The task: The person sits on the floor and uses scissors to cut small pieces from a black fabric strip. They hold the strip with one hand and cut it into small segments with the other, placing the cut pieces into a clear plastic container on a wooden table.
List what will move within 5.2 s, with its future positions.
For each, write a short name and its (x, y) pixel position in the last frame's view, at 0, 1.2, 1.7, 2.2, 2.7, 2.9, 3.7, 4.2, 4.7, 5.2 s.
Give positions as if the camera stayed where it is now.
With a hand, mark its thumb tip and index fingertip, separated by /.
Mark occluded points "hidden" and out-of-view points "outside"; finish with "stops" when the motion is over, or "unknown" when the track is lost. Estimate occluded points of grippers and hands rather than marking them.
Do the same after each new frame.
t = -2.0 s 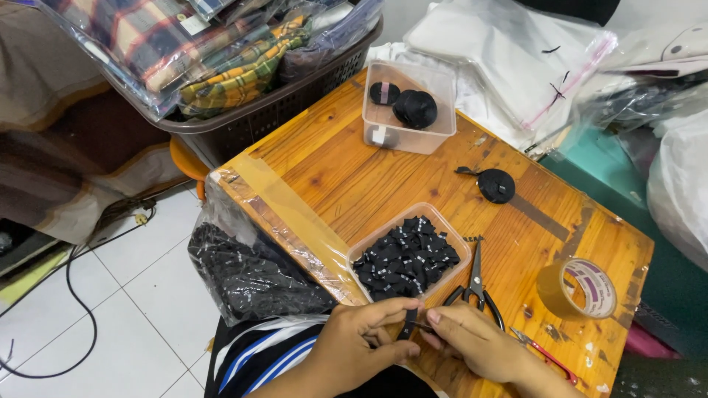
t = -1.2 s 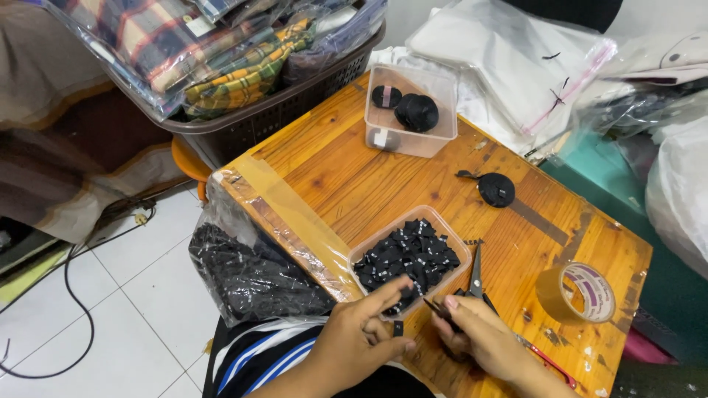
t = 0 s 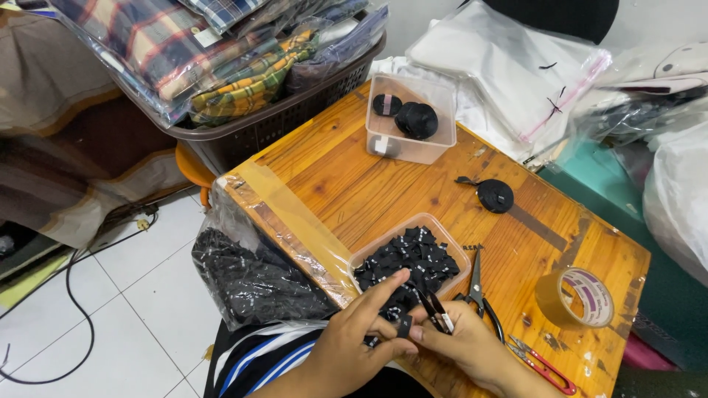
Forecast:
black fabric label strip: (404, 326) (406, 322) (408, 327) (409, 329) (410, 330) (410, 329) (409, 330) (404, 335) (408, 341) (405, 329)
black thread snips: (436, 311) (447, 318) (428, 333) (425, 330) (424, 330) (424, 330) (423, 328) (429, 313) (452, 302) (445, 314)
left hand: (414, 347)/(403, 275) (416, 348)/(415, 301) (418, 353)/(420, 306) (416, 355)/(420, 310) (416, 354)/(420, 312) (416, 352)/(421, 311) (416, 356)/(420, 308) (417, 354)/(419, 298) (415, 362)/(418, 284) (413, 347)/(398, 270)
right hand: (408, 330)/(407, 340) (447, 300)/(444, 338) (424, 318)/(434, 357) (423, 315)/(437, 355) (421, 317)/(439, 355) (421, 318)/(440, 354) (418, 317)/(434, 357) (431, 301)/(430, 340) (420, 308)/(428, 321) (415, 318)/(410, 328)

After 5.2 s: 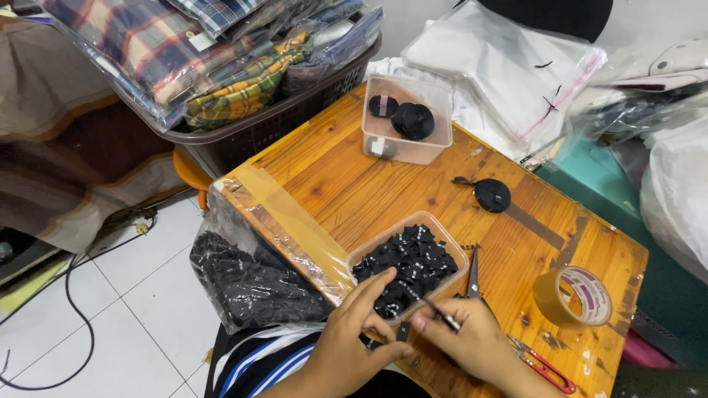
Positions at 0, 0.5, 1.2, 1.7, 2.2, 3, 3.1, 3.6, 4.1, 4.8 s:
black fabric label strip: (403, 331) (406, 327) (354, 259) (256, 271) (343, 299) (410, 315) (410, 314) (394, 314) (402, 323) (413, 317)
black thread snips: (442, 315) (455, 316) (554, 260) (547, 243) (497, 252) (458, 300) (455, 300) (451, 299) (428, 323) (425, 325)
left hand: (410, 349)/(394, 272) (405, 332)/(407, 312) (282, 250)/(296, 245) unknown
right hand: (413, 319)/(408, 330) (421, 324)/(419, 328) (519, 257)/(525, 272) (519, 236)/(531, 258) (467, 254)/(464, 259) (429, 303)/(424, 309) (427, 301)/(422, 304) (461, 292)/(436, 304) (433, 300)/(442, 342) (429, 309)/(429, 349)

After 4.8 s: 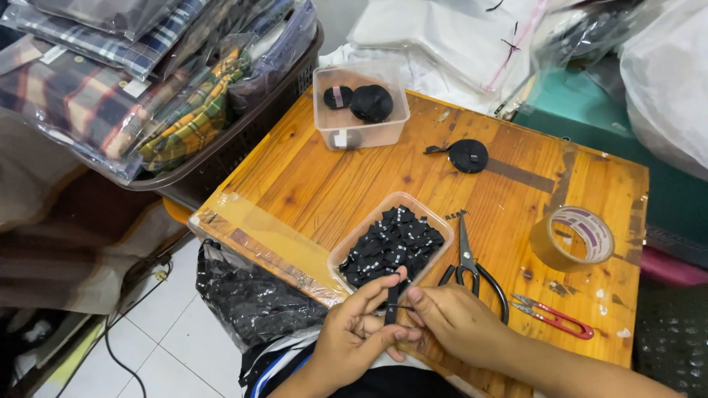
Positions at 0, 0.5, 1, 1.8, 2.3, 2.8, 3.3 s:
black fabric label strip: (392, 304) (395, 305) (394, 304) (394, 305) (396, 306) (396, 307) (396, 318)

